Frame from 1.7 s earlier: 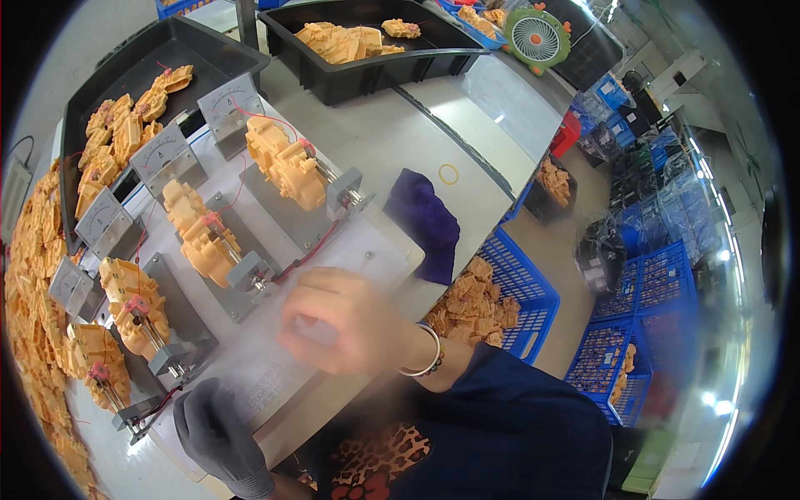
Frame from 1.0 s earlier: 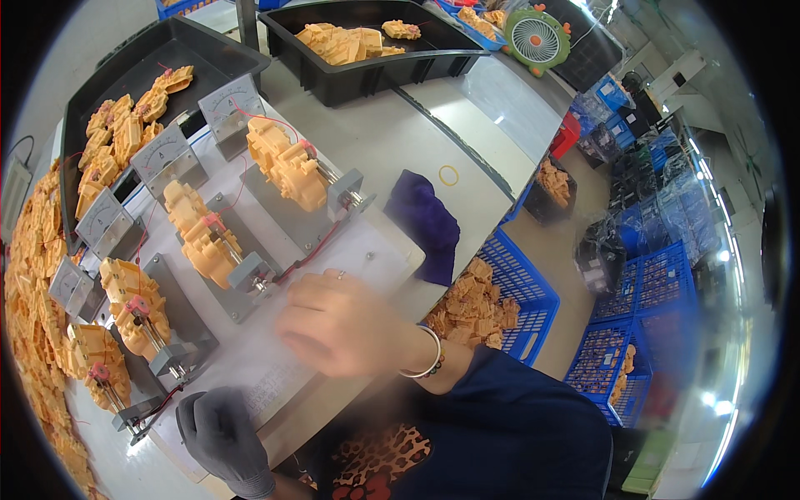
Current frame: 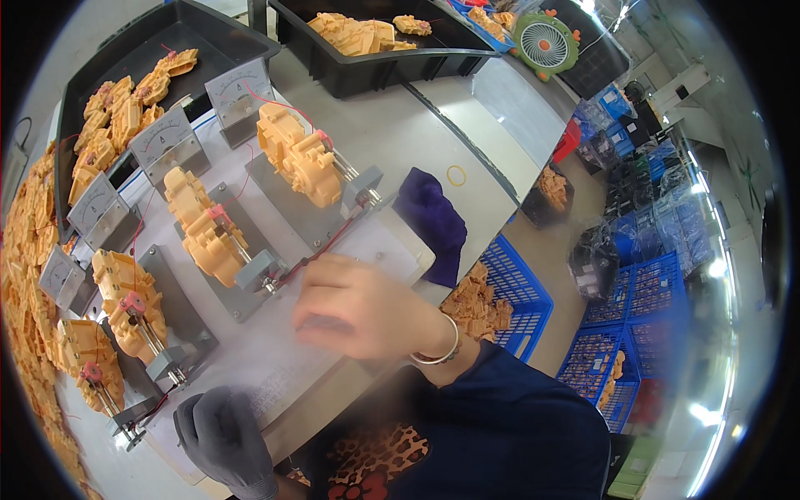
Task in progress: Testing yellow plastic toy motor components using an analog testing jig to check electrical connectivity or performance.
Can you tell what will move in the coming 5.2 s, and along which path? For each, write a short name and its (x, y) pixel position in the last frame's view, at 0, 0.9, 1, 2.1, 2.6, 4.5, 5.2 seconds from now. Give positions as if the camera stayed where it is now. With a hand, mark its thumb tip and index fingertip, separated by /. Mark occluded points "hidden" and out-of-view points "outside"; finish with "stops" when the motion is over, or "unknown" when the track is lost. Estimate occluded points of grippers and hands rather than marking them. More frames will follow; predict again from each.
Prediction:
yellow plastic motor gearbox: (205, 225) (205, 225) (205, 225) (205, 225) (205, 225) hidden (258, 470)
right hand: (306, 339)/(313, 324) (298, 336)/(302, 325) (299, 335)/(302, 325) (374, 260)/(382, 253) (381, 257)/(380, 249) (309, 308)/(290, 235) (408, 288)/(396, 266)

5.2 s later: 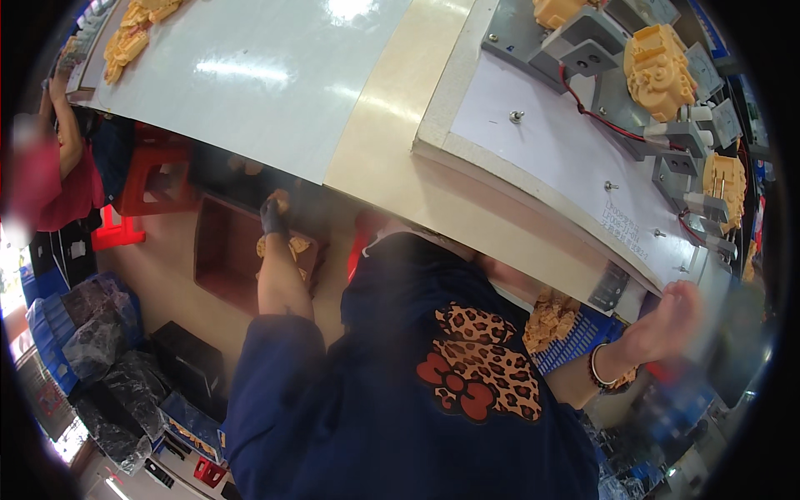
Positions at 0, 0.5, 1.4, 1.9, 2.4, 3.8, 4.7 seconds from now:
yellow plastic motor gearbox: (559, 10) (559, 10) (559, 10) (559, 10) (559, 10) outside hidden
left hand: (271, 200)/(272, 197) (241, 252)/(234, 252) (484, 125)/(486, 123) (463, 125)/(476, 100) (467, 127)/(480, 86) outside (502, 93)/(511, 82)
right hand: (670, 298)/(685, 284) (669, 299)/(680, 287) (606, 210)/(618, 202) (601, 214)/(614, 200) (598, 211)/(613, 198) (527, 192)/(573, 76) (585, 196)/(598, 196)

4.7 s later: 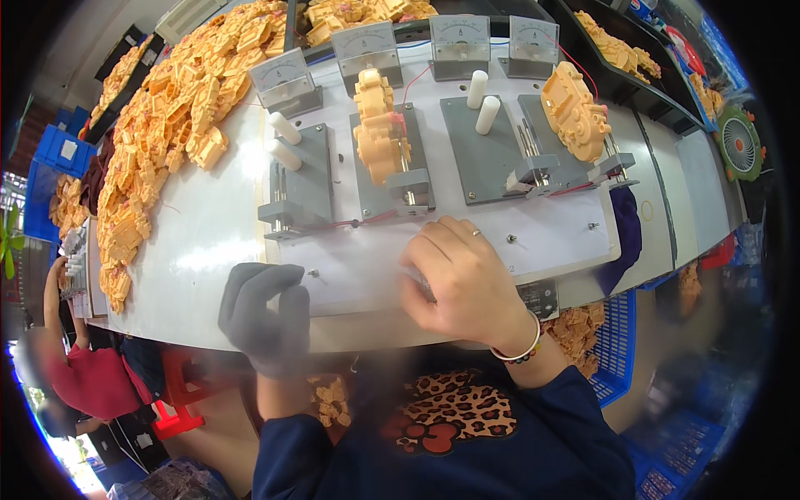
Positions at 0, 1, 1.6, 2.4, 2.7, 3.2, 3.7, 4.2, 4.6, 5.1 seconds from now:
yellow plastic motor gearbox: (379, 126) (379, 126) (379, 126) (379, 126) (371, 114) (348, 7) hidden hidden hidden hidden
left hand: (283, 281)/(285, 268) (305, 270)/(304, 255) (293, 267)/(298, 252) (319, 273)/(317, 252) (401, 136)/(383, 115) outside (282, 271)/(282, 257) (302, 260)/(304, 256) stops
right hand: (414, 272)/(417, 268) (415, 257)/(422, 249) (422, 271)/(423, 269) (415, 262)/(421, 229) (423, 293)/(408, 231) (420, 277)/(416, 196) (576, 220)/(585, 222) (584, 224)/(593, 232) (597, 229)/(602, 228) (591, 225)/(596, 222)

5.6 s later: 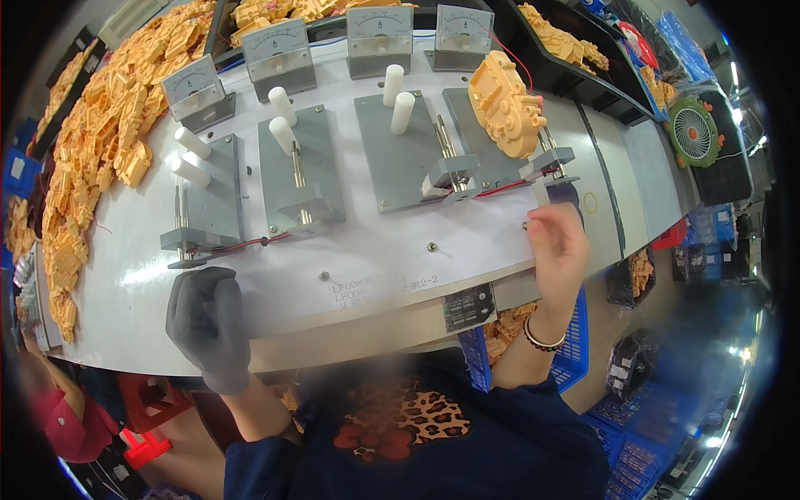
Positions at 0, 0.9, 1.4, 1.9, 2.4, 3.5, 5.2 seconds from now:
yellow plastic motor gearbox: (506, 104) (508, 95) outside hidden hidden hidden hidden
yellow plastic motor gearbox: hidden hidden hidden hidden (155, 171) (169, 135) (187, 171)
left hand: (222, 282)/(224, 278) (510, 153)/(524, 126) outside (157, 95)/(148, 69) (156, 196)/(144, 168) (192, 148)/(187, 104) (134, 191)/(111, 153)
right hand: (528, 222)/(533, 218) (534, 212)/(556, 190) (527, 222)/(554, 182) (556, 213)/(580, 174) (270, 338)/(247, 310) (240, 333)/(195, 282) (345, 303)/(330, 248)

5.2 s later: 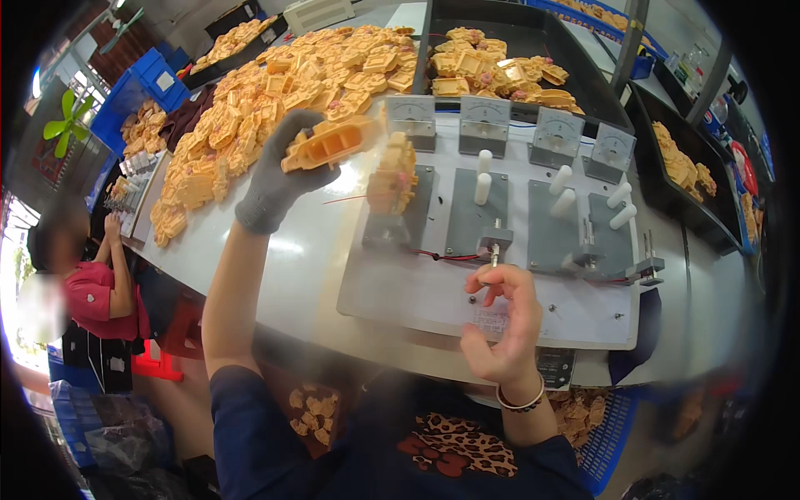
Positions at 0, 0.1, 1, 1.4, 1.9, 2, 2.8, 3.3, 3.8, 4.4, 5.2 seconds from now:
yellow plastic motor gearbox: (329, 144) (371, 135) (487, 189) stops
yellow plastic motor gearbox: hidden hidden (349, 144) (323, 138) (324, 175) (326, 177) (274, 132) (317, 126) (572, 114) (567, 239) (566, 209)
left hand: (336, 168)/(324, 127) (369, 168)/(361, 124) (448, 206)/(494, 176) (328, 142)/(321, 114) (328, 197)/(310, 177) (330, 200)/(311, 178) (233, 122)/(284, 106) (262, 83)/(330, 79) (591, 146)/(567, 74) (600, 235)/(579, 209) (347, 130)/(339, 101)
right hand: (475, 326)/(488, 279) (472, 324)/(484, 278) (460, 324)/(474, 274) (548, 358)/(600, 303) (563, 290)/(592, 254) (560, 295)/(588, 257) (559, 314)/(574, 292) (558, 317)/(575, 296) (553, 312)/(570, 287) (553, 314)/(579, 277) (631, 309)/(652, 288)

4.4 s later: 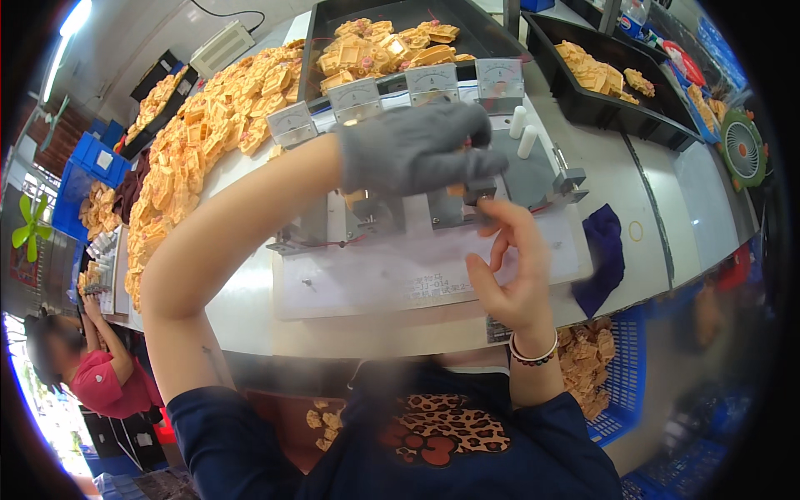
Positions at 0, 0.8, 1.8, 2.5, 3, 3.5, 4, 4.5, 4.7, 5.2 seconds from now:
yellow plastic motor gearbox: (456, 185) (451, 156) stops
yellow plastic motor gearbox: hidden (258, 135) (535, 122) (532, 140) (530, 150) (528, 138) stops
left hand: (484, 168)/(466, 151) (267, 155)/(253, 131) (504, 117)/(533, 107) (548, 175)/(594, 131) (548, 185)/(595, 128) (498, 286)/(521, 259) (321, 277)/(307, 287) (343, 293)/(335, 295) (388, 281)/(382, 274) (392, 289)/(386, 284)
right hand: (475, 264)/(484, 218) (570, 234)/(588, 205) (549, 236)/(567, 210) (555, 233)/(570, 203) (576, 227)/(581, 198) (577, 230)/(598, 208) (554, 247)/(562, 251) (474, 258)/(479, 257) (471, 265)/(478, 266) (480, 269)/(488, 257)

